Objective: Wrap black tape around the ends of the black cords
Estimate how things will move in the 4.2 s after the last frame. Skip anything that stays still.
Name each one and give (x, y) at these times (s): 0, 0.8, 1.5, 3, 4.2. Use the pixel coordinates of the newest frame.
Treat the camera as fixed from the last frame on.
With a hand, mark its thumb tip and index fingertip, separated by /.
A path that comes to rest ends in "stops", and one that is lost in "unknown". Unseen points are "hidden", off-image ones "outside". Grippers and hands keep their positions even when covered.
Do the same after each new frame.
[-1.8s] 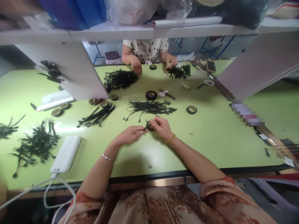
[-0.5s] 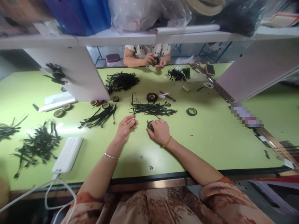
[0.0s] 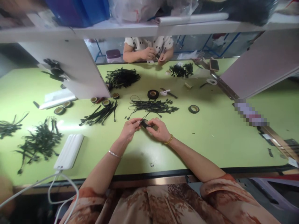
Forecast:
black tape roll: (144, 124) (146, 123) (147, 122) (151, 123) (150, 122)
black cord: (144, 118) (146, 119) (149, 119) (153, 120) (148, 126)
left hand: (142, 121)/(141, 120) (144, 121)/(142, 121) (145, 122)/(143, 122) (148, 125)/(148, 124) (149, 128)/(147, 129)
right hand: (147, 128)/(149, 128) (149, 125)/(150, 126) (150, 125)/(151, 127) (149, 123)/(153, 127) (151, 123)/(151, 118)

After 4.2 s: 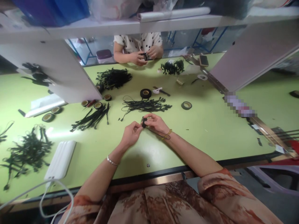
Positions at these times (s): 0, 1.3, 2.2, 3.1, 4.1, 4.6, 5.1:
black tape roll: (143, 122) (141, 128) (144, 124) (144, 124) (142, 122) (144, 124) (141, 126)
black cord: (142, 126) (139, 123) (145, 128) (139, 120) (146, 125) (144, 130) (140, 120)
right hand: (144, 123)/(144, 118) (144, 127)/(142, 125) (142, 127)/(145, 121) (146, 129)/(148, 124) (158, 111)/(143, 115) (144, 126)/(147, 120) (141, 133)/(145, 129)

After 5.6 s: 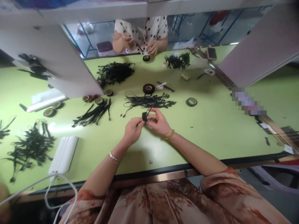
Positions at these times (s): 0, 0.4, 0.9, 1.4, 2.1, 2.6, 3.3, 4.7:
black tape roll: (145, 116) (144, 118) (151, 120) (151, 121) (144, 124) (143, 122) (147, 120) (147, 129)
black cord: (146, 118) (145, 118) (157, 122) (146, 127) (141, 118) (143, 115) (149, 125) (145, 121)
left hand: (143, 122)/(143, 126) (141, 123)/(143, 124) (149, 129)/(149, 132) (146, 129)/(145, 126) (138, 120)/(135, 122) (137, 120)/(138, 124) (145, 131)/(147, 132) (143, 122)/(143, 125)
right hand: (145, 123)/(148, 112) (144, 124)/(147, 114) (157, 108)/(149, 113) (157, 122)/(152, 115) (150, 129)/(145, 124) (150, 118)/(151, 114) (144, 123)/(150, 117) (149, 122)/(149, 124)

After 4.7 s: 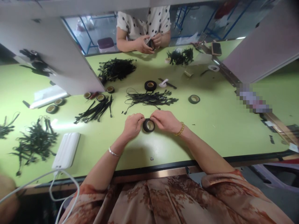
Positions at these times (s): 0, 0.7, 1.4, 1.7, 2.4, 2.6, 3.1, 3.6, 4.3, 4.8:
black tape roll: (149, 126) (148, 121) (150, 119) (151, 116) (148, 119) (147, 118) (143, 119) (150, 118) (149, 118) (152, 120)
black cord: (146, 118) (151, 123) (152, 125) (150, 125) (146, 113) (145, 111) (147, 116) (150, 126) (147, 114) (147, 115)
left hand: (144, 119)/(144, 122) (144, 125)/(143, 126) (151, 128)/(146, 129) (148, 126)/(145, 126) (144, 115)/(140, 120) (142, 114)/(140, 118) (139, 117)/(139, 121) (149, 127)/(148, 129) (143, 114)/(142, 121) (148, 121)/(146, 124)
right hand: (150, 119)/(150, 121) (150, 120)/(155, 126) (147, 122)/(154, 116) (150, 118)/(158, 112) (153, 123)/(154, 118) (148, 125)/(151, 119) (155, 104)/(146, 111) (150, 115)/(152, 110) (151, 122)/(152, 115) (149, 124)/(152, 121)

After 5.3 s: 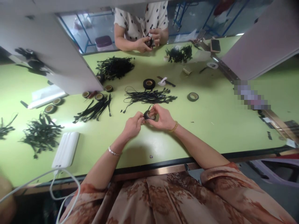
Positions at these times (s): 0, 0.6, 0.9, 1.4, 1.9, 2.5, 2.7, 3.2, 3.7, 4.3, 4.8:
black tape roll: (149, 116) (147, 118) (149, 116) (149, 115) (145, 117) (148, 116) (148, 115) (148, 114) (145, 121) (150, 121) (156, 119)
black cord: (147, 111) (145, 120) (150, 123) (145, 121) (144, 111) (150, 122) (151, 122) (143, 116) (144, 111) (150, 123) (156, 127)
left hand: (142, 118)/(144, 120) (146, 122)/(146, 124) (149, 125)/(148, 126) (146, 120)/(144, 125) (141, 114)/(139, 117) (148, 124)/(148, 125) (148, 124)/(148, 125) (143, 118)/(142, 122) (141, 114)/(139, 118) (148, 123)/(148, 123) (154, 131)/(152, 132)
right hand: (146, 120)/(150, 114) (147, 111)/(147, 113) (148, 114)/(153, 111) (151, 116)/(156, 110) (147, 124)/(149, 116) (145, 116)/(145, 112) (147, 114)/(151, 109) (147, 117)/(153, 112) (148, 117)/(150, 114) (149, 113)/(148, 114) (155, 117)/(158, 110)

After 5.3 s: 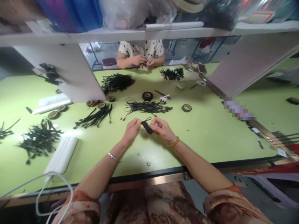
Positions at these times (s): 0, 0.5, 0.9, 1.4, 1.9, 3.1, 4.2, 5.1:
black cord: (151, 130) (148, 126) (145, 125) (147, 130) (151, 133) (147, 130) (147, 123) (151, 133)
right hand: (149, 125)/(153, 126) (149, 123)/(152, 126) (151, 123)/(152, 121) (154, 115)/(154, 119) (149, 123)/(155, 119) (150, 121)/(148, 121) (150, 123)/(149, 122) (151, 124)/(156, 119)

